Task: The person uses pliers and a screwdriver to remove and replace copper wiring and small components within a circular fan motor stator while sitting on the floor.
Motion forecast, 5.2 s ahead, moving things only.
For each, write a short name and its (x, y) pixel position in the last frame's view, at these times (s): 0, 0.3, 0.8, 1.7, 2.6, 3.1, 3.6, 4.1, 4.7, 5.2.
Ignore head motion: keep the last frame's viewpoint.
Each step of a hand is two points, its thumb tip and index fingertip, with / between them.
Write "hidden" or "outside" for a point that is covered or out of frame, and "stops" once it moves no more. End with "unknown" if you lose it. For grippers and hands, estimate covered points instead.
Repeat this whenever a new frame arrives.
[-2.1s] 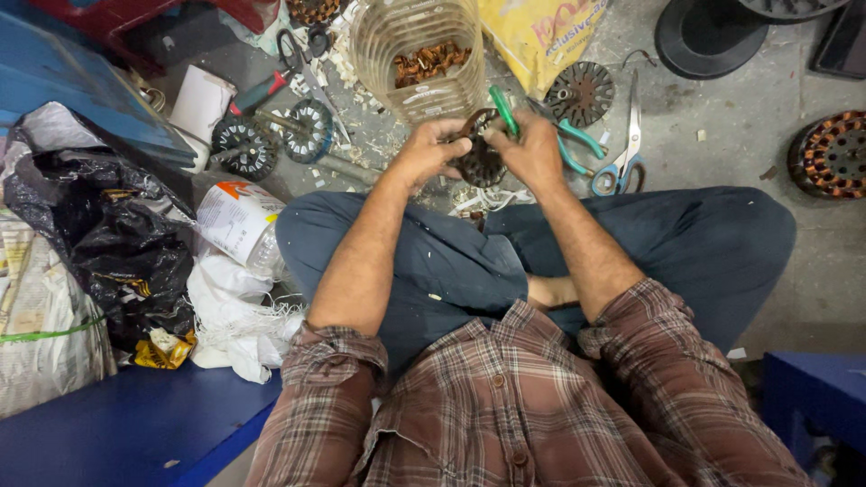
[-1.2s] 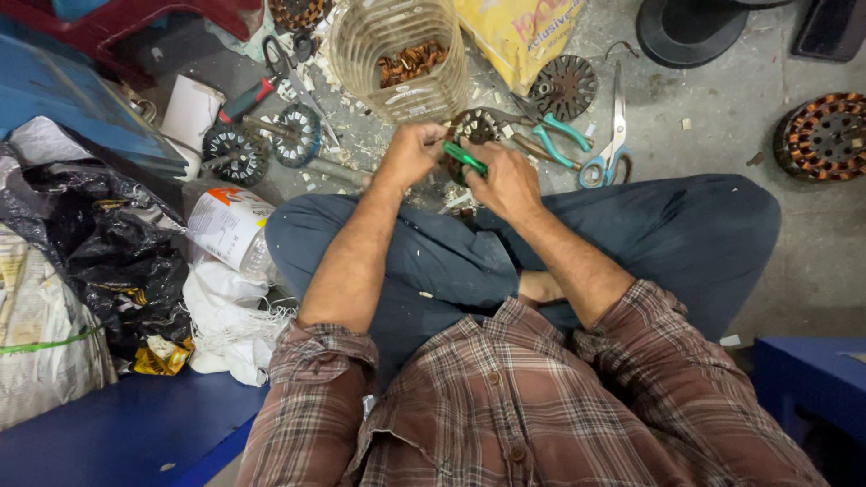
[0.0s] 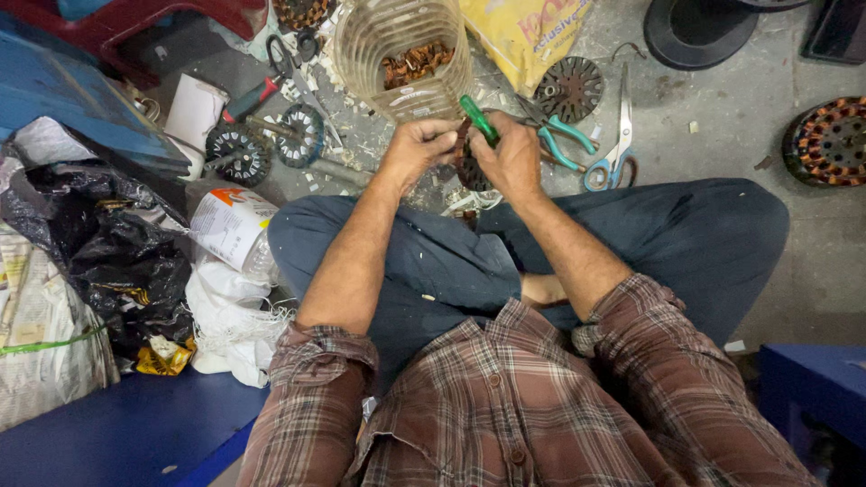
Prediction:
green-handled screwdriver: (483, 124) (471, 143) (477, 135) (502, 111) (509, 120) (511, 118) (510, 119) (510, 121) (487, 129) (497, 122)
right hand: (476, 132)/(484, 136) (467, 148)/(475, 147) (469, 144)/(475, 137) (485, 123)/(486, 136) (478, 136)/(499, 113) (481, 135)/(501, 114) (480, 135)/(500, 115) (479, 136)/(499, 115) (466, 139)/(481, 123) (471, 134)/(485, 118)

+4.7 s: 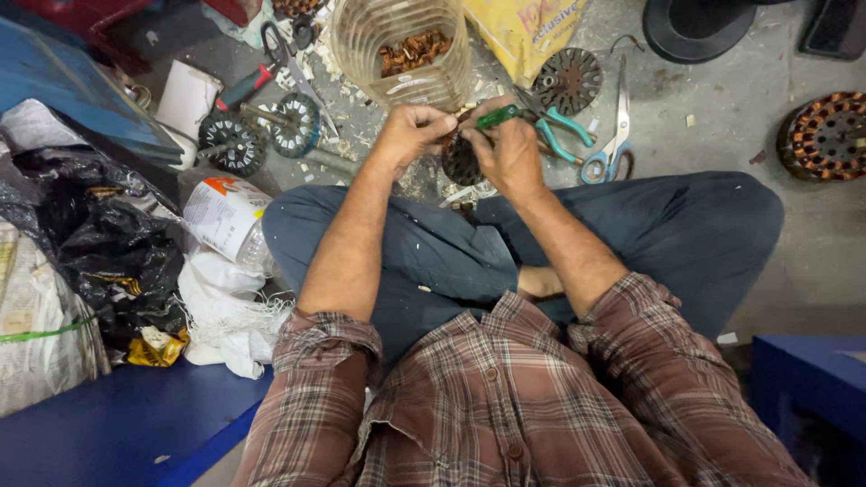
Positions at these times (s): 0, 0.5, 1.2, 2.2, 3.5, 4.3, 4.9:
green-handled screwdriver: (489, 120) (498, 114) (502, 118) (501, 108) (486, 118) (505, 112) (471, 146)
right hand: (466, 130)/(482, 115) (472, 126)/(486, 110) (477, 123)/(489, 116) (475, 119)/(488, 103) (478, 133)/(486, 133) (480, 130)/(487, 131) (475, 160)/(475, 144)

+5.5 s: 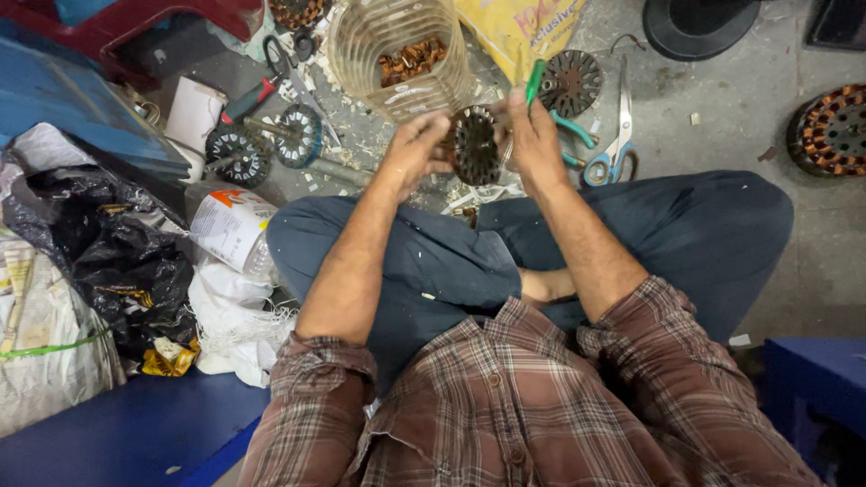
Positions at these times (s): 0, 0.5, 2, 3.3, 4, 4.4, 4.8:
green-handled screwdriver: (530, 92) (508, 110) (496, 143) (519, 116) (517, 122) (513, 128) (510, 129)
right hand: (514, 99)/(498, 114) (484, 120)/(490, 110) (477, 135)/(489, 129) (487, 116)/(501, 113) (489, 119)/(500, 119) stops

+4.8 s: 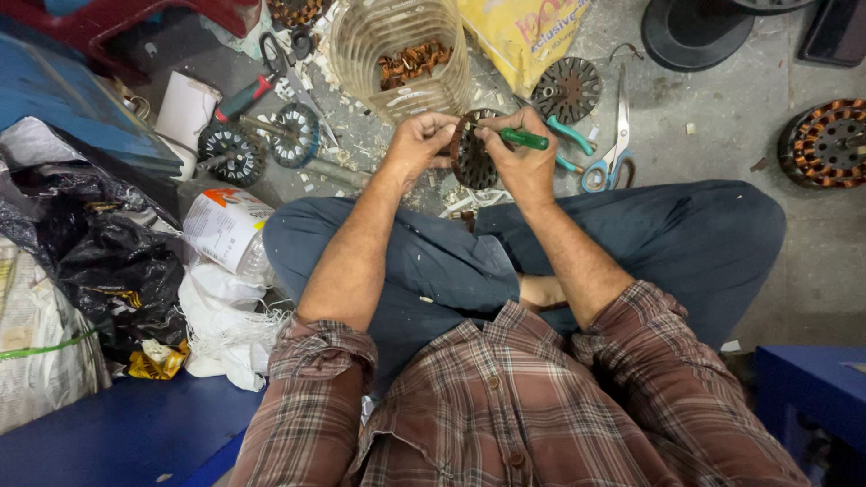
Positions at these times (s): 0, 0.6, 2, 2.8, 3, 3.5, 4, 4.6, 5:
green-handled screwdriver: (511, 135) (513, 134) (509, 116) (508, 114) (508, 114) (507, 112) (508, 110) (492, 123) (536, 107)
right hand: (487, 130)/(496, 130) (485, 130)/(496, 130) (483, 128)/(496, 112) (483, 127)/(495, 114) (484, 125)/(495, 112) (482, 124)/(493, 111) (482, 122)/(494, 108) (473, 135)/(482, 127) (505, 117)/(516, 105)

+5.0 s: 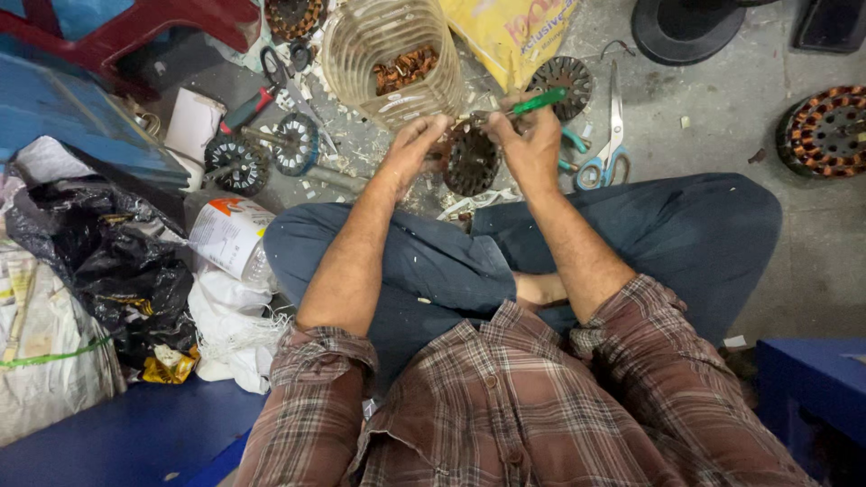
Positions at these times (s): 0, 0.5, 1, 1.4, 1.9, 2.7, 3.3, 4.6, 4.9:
green-handled screwdriver: (525, 107) (512, 118) (507, 121) (495, 132) (506, 127) (516, 131) (514, 134) (504, 116) (496, 117)
left hand: (439, 123)/(447, 122) (455, 142)/(455, 127) (455, 142)/(455, 128) (455, 142)/(454, 128) (456, 139)/(455, 124) (457, 139)/(459, 124) (457, 139)/(459, 125) (445, 129)/(453, 133) (445, 127)/(453, 132)
right hand: (494, 118)/(505, 106) (483, 124)/(490, 117) (480, 126)/(487, 120) (469, 133)/(473, 128) (475, 128)/(483, 121) (480, 133)/(490, 129) (480, 133)/(488, 129) (475, 126)/(482, 121) (471, 130)/(477, 123)

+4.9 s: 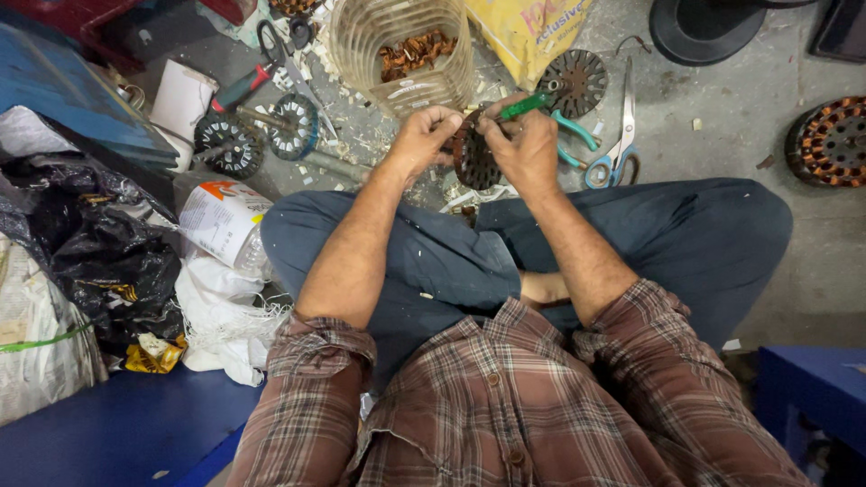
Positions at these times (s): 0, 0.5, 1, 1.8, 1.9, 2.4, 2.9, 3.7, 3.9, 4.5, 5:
green-handled screwdriver: (513, 110) (505, 110) (500, 117) (529, 114) (531, 113) (535, 115) (529, 126) (531, 130) (531, 128) (533, 124) (534, 121)
left hand: (457, 116)/(464, 122) (457, 116)/(465, 121) (454, 121)/(462, 125) (449, 140)/(448, 129) (452, 128)/(451, 117) (469, 130)/(476, 121) (474, 142)/(475, 116) stops

